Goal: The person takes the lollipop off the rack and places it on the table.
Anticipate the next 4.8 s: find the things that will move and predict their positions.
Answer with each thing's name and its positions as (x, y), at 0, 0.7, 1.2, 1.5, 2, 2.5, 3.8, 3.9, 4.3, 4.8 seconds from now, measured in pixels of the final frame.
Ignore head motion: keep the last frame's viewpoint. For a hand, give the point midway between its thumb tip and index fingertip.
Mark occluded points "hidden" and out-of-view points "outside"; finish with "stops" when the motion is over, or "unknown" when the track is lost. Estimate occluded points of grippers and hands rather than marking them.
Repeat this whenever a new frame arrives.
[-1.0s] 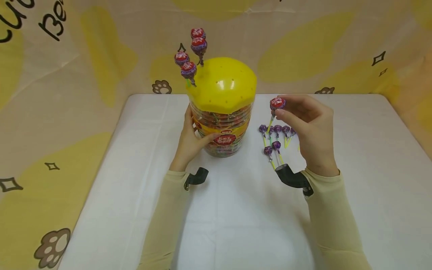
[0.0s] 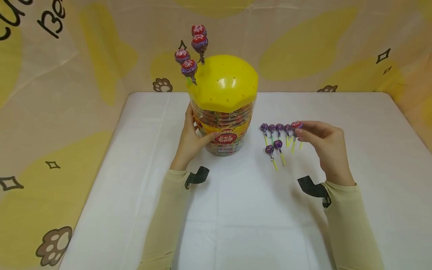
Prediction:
purple lollipop with yellow stick: (296, 128) (290, 141) (288, 144) (287, 146) (287, 147) (283, 148) stops
right hand: (295, 128) (289, 140) (288, 143) (288, 144) (289, 144) (290, 132) (223, 47) (218, 41) (204, 25) (195, 28)

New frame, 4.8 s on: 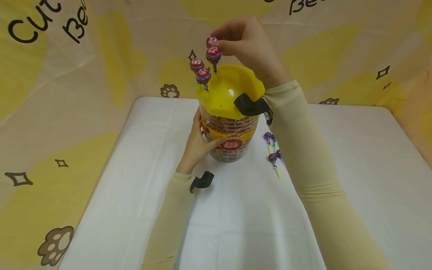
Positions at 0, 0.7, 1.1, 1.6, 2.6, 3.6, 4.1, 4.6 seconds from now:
purple lollipop with green stick: (212, 43) (237, 36) (264, 72) (304, 114) (304, 149) (298, 153) stops
right hand: (210, 39) (235, 30) (262, 67) (303, 111) (302, 145) (298, 150) (298, 150) (303, 145)

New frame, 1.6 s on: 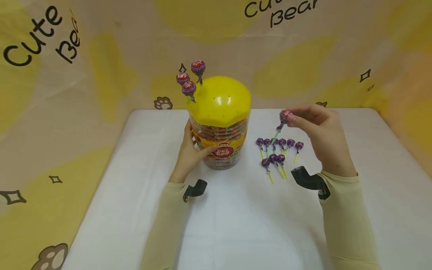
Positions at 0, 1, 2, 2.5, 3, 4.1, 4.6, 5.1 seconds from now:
purple lollipop with green stick: (284, 119) (292, 152) (288, 156) stops
right hand: (285, 115) (292, 149) (289, 153) (289, 153) (293, 149) (248, 104) (222, 80) (196, 66)

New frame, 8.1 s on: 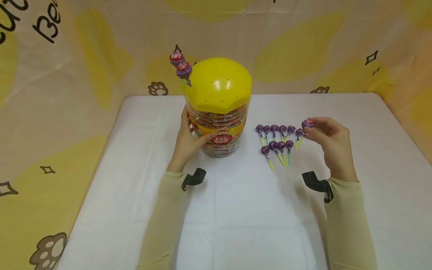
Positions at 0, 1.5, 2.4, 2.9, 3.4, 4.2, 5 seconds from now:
purple lollipop with yellow stick: (307, 126) (300, 148) stops
purple lollipop with yellow stick: (184, 71) (184, 71) (184, 71) (184, 71) (184, 71) (185, 71) (191, 61)
right hand: (304, 124) (298, 147) (299, 125) (267, 98) (228, 84) (182, 71) (190, 62)

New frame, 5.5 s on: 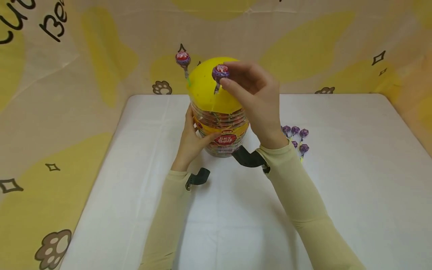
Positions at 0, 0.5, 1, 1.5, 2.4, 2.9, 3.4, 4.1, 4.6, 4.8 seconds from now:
purple lollipop with yellow stick: (220, 74) (270, 97) (304, 115) (320, 131) (312, 149) stops
right hand: (222, 73) (272, 95) (306, 113) (320, 127) (312, 148) (314, 150) (323, 146) (289, 114) (256, 85) (238, 76)

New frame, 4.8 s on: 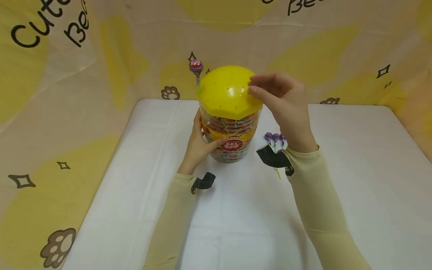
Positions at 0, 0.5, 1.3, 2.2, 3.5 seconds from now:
purple lollipop with green stick: (196, 67) (196, 67) (196, 68) (234, 64) (329, 131)
right hand: (249, 84) (207, 68) (192, 67) (236, 63) (331, 127)

